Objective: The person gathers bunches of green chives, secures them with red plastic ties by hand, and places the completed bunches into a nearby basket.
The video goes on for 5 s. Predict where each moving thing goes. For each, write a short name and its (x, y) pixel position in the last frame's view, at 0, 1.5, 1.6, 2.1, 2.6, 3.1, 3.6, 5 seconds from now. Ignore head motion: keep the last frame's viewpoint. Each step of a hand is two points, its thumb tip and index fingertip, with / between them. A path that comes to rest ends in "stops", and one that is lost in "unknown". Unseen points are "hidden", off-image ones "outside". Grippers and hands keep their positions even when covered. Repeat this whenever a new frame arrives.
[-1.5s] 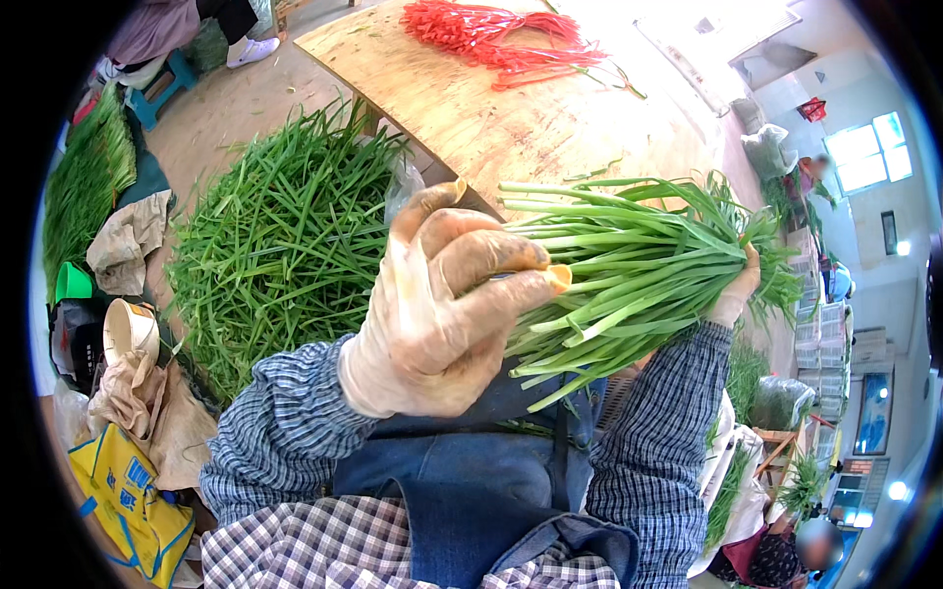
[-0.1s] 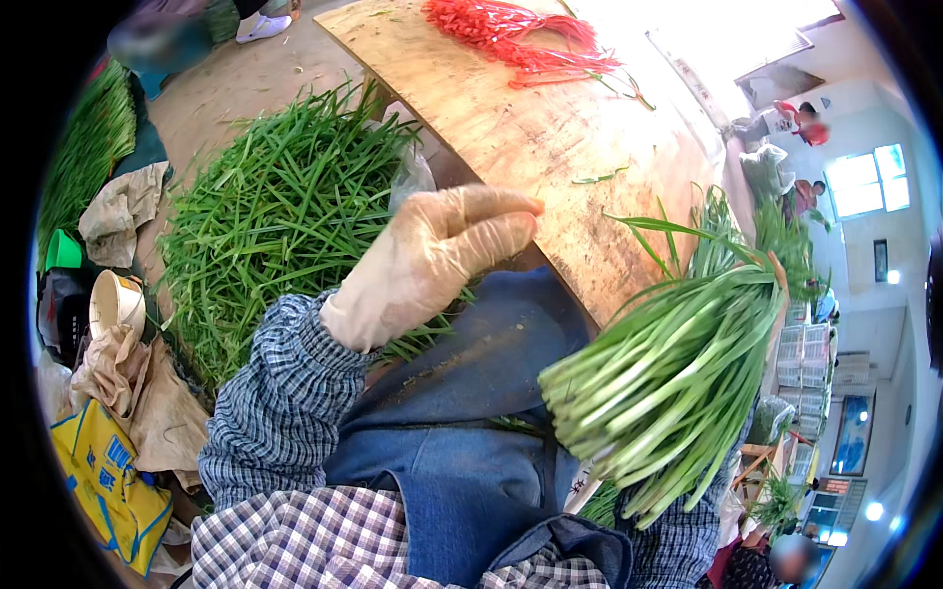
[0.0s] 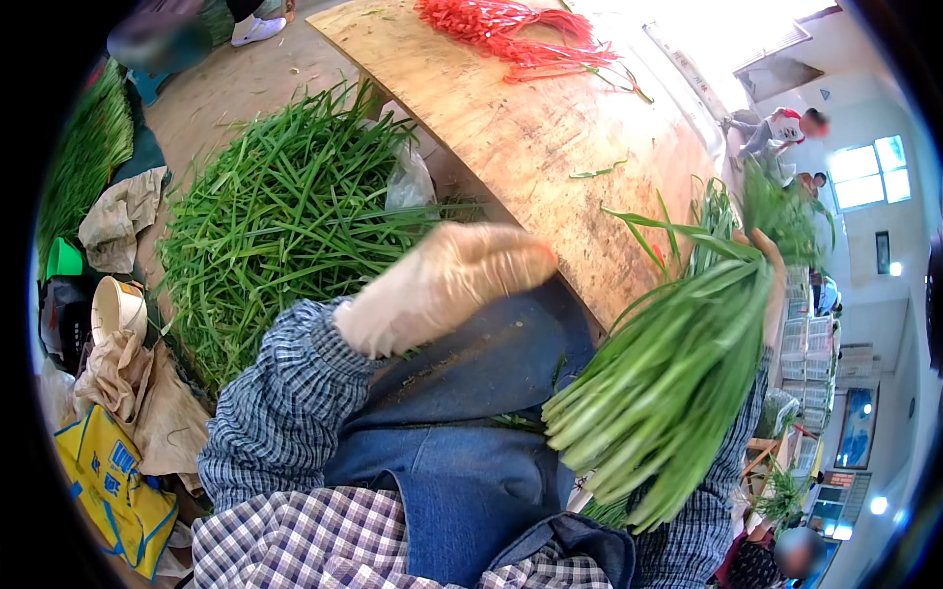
large bunch of green chives: (685, 361) (655, 309) (655, 309) (655, 309) (655, 309) (651, 312) (684, 310) (768, 233)
left hand: (557, 268)/(554, 258) (562, 308)/(552, 256) (599, 380)/(626, 346) (635, 418)/(647, 410) (199, 152)/(197, 156) (517, 259)/(501, 279) (650, 349)/(612, 334) (732, 334)/(733, 274)
right hand: (763, 251)/(747, 231) (637, 392)/(637, 382) (649, 393)/(643, 385) (667, 397)/(661, 402) (648, 412)/(638, 419) (664, 411)/(618, 379) (631, 372)/(597, 341) (781, 328)/(757, 283)

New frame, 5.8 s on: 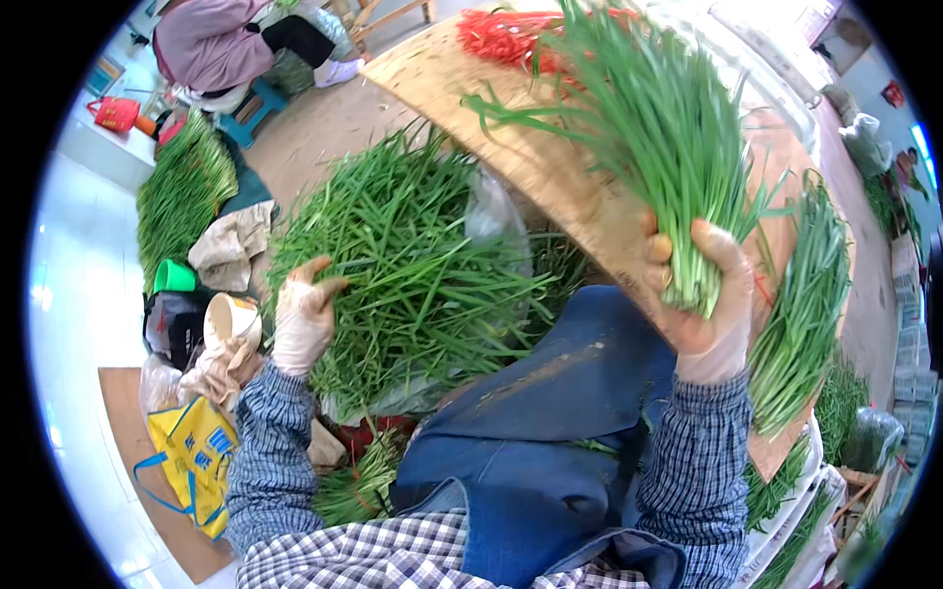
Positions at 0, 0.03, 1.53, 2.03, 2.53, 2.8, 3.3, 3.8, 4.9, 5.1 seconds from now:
large bunch of green chives: (666, 155) (642, 163) (665, 272) (636, 299) (653, 284) (652, 269) (643, 268) (641, 284) (655, 301) (647, 317)
long loose chive leaves: hidden hidden hidden hidden (751, 147) (774, 102) (658, 64) (345, 88) hidden hidden
left hand: (325, 295)/(337, 281) (329, 293)/(339, 278) (598, 356)/(588, 316) (728, 246)/(720, 221) (751, 150)/(743, 146) (797, 94)/(787, 97) unknown
right hand: (704, 226)/(667, 205) (693, 239)/(659, 217) (520, 410)/(519, 376) (501, 404)/(514, 373) (500, 401)/(518, 373) (504, 405)/(524, 370) (509, 408)/(526, 373) (515, 411)/(530, 373) stops

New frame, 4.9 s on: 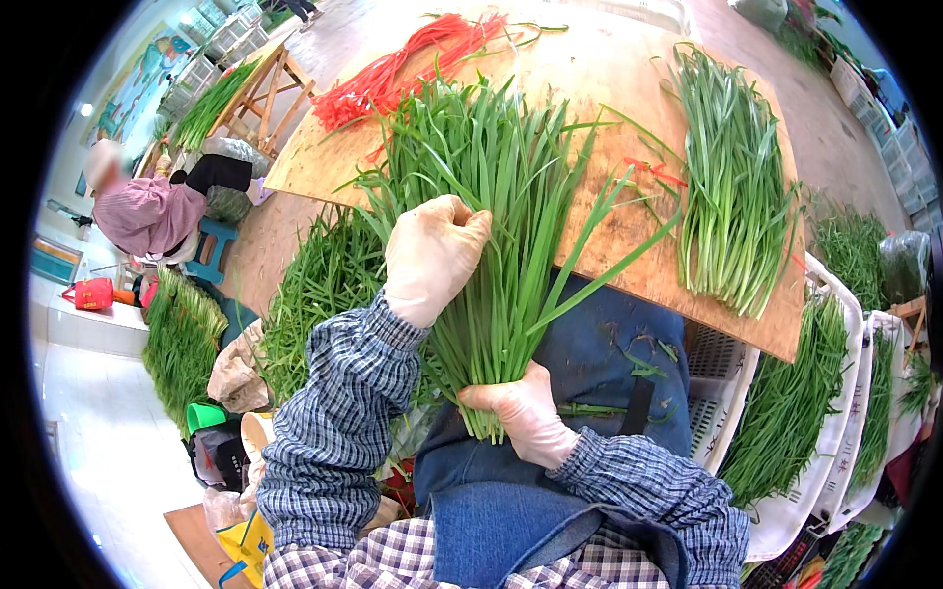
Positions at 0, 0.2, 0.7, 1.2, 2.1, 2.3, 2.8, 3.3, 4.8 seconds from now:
large bunch of green chives: (498, 243) (499, 259) (498, 278) (483, 248) (506, 270) (505, 257) (477, 248) (490, 245) (472, 243)
left hand: (484, 214)/(462, 224) (495, 216)/(472, 224) (489, 164)/(488, 168) (170, 278)/(182, 288) (530, 214)/(513, 215) (520, 188)/(508, 192) (108, 201)/(125, 193) (419, 248)/(423, 233) outside

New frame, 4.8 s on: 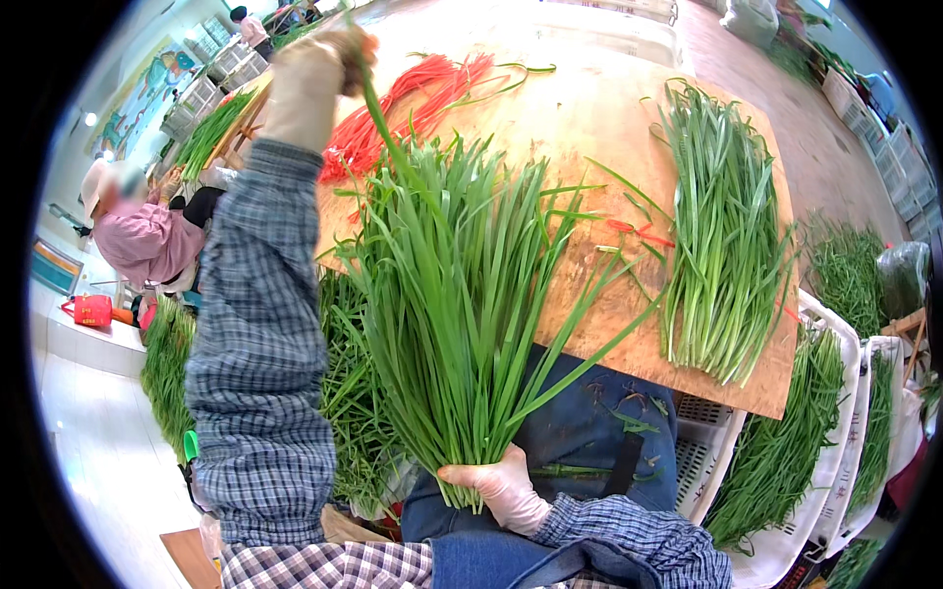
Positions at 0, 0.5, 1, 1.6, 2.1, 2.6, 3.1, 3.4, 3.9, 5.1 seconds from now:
large bunch of green chives: (460, 309) (461, 309) (479, 323) (479, 326) (475, 322) (461, 326) (465, 316) (466, 312) (467, 310) (459, 327)
left hand: (361, 35)/(371, 39) (101, 252)/(115, 253) (487, 299)/(484, 292) (487, 290)/(474, 289) (459, 269)/(460, 286) (218, 309)/(222, 320) (480, 375)/(463, 367) (481, 363)/(456, 359) (473, 355)/(462, 357) (196, 367)/(200, 368)
right hand: (442, 470)/(454, 435) (448, 464)/(455, 428) (446, 465)/(454, 429) (446, 467)/(456, 429) (444, 467)/(455, 431) (451, 467)/(453, 433) (452, 464)/(455, 431) (452, 463)/(456, 430) (452, 463)/(457, 427) (465, 465)/(463, 428)

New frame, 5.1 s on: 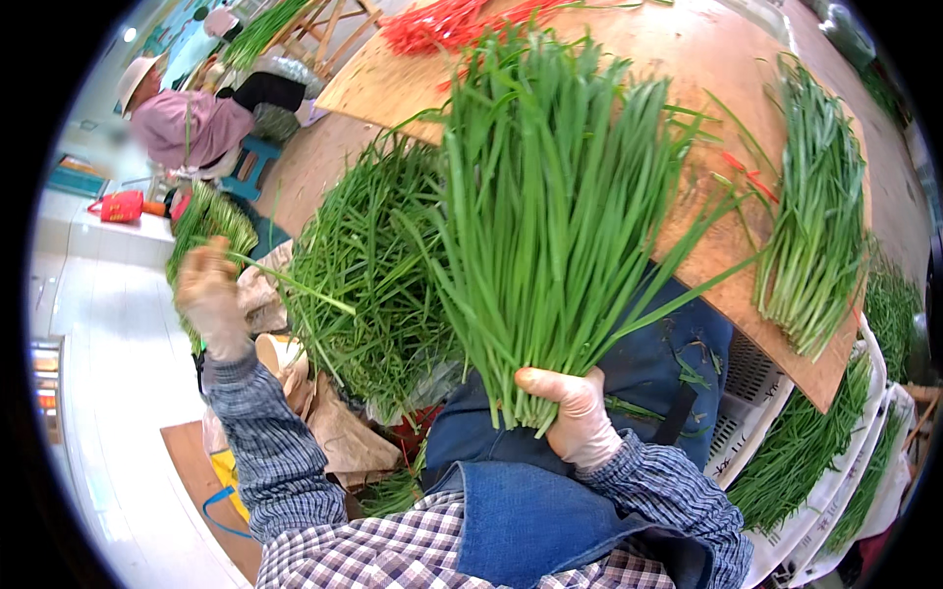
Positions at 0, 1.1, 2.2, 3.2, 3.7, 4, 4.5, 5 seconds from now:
large bunch of green chives: (545, 221) (560, 217) (569, 212) (606, 106) (643, 27) (851, 131) (824, 218) (816, 213)
left hand: (218, 241)/(222, 243) (507, 310)/(523, 303) (549, 295)/(549, 266) (605, 281)/(587, 199) (660, 144)/(652, 88) (897, 130)/(871, 120) (852, 216)/(796, 205) (836, 181)/(804, 202)
right hand: (524, 381)/(524, 338) (532, 373)/(533, 334) (487, 380)/(495, 343) (553, 222)/(603, 157) (633, 116)/(670, 67) unknown

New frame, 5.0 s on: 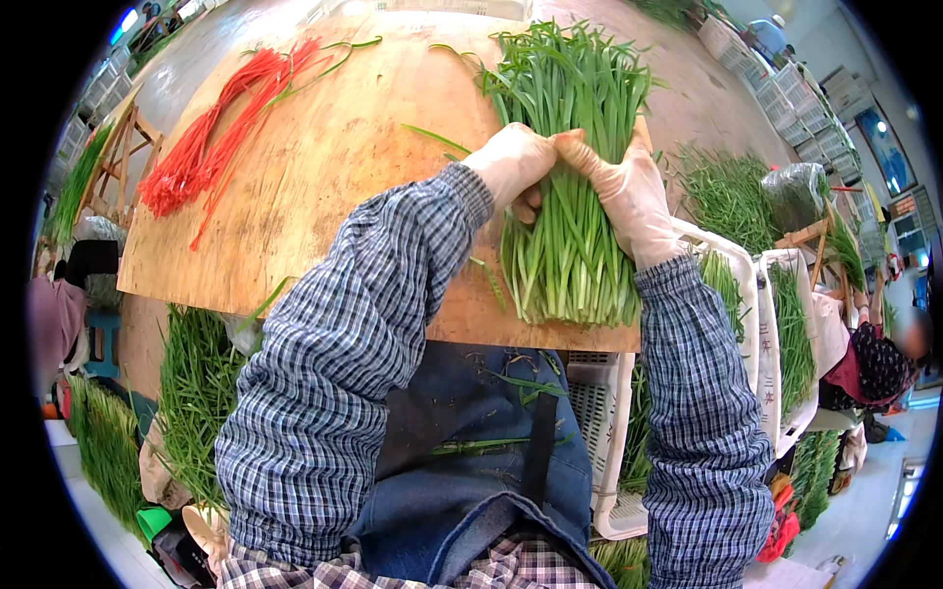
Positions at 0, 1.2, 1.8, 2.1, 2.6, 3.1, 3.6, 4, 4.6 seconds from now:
large bunch of green chives: (572, 177) (566, 149) (560, 167) (561, 172) (564, 180) (572, 179) stops
single red plastic tie: (458, 195) (458, 195) (461, 190) (470, 190) (466, 192) (459, 188) (448, 187) (452, 188) (433, 188)
left hand: (576, 137)/(550, 175) (564, 202)/(545, 151) (428, 186)/(426, 172) (436, 191)/(436, 183) (442, 197)/(452, 184) (437, 187)/(448, 177) (434, 189)/(440, 184) (432, 188)/(441, 180) (419, 191)/(428, 184)
right hand: (563, 145)/(621, 141) (574, 148)/(642, 148) (543, 172)/(617, 137) (547, 170)/(622, 136) (601, 140)/(647, 147) (676, 166)/(651, 175) (701, 206)/(686, 212) (659, 255)/(653, 247) (620, 291)/(645, 275)

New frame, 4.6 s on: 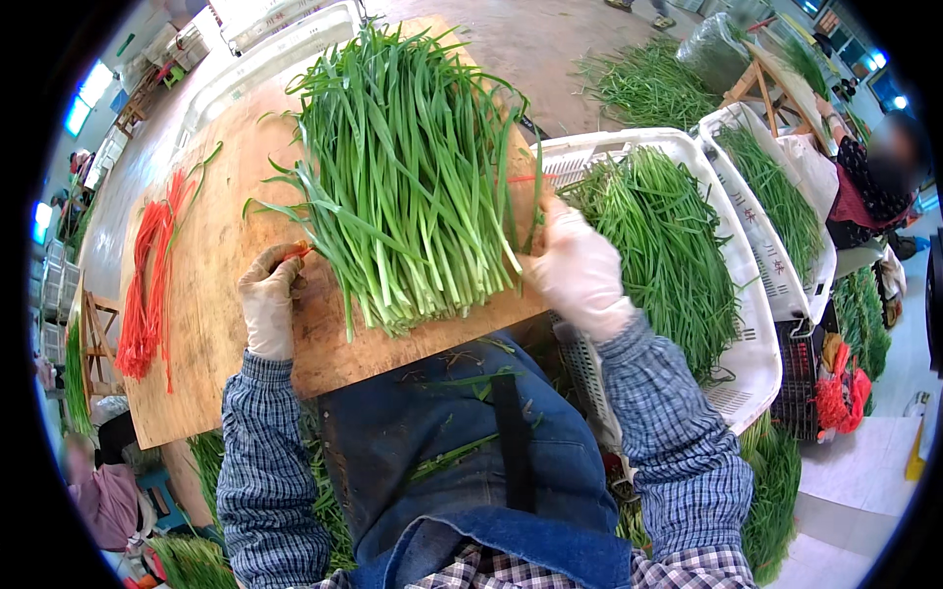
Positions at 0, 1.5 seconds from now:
right hand: (522, 249)/(548, 217) (518, 173)/(518, 161)

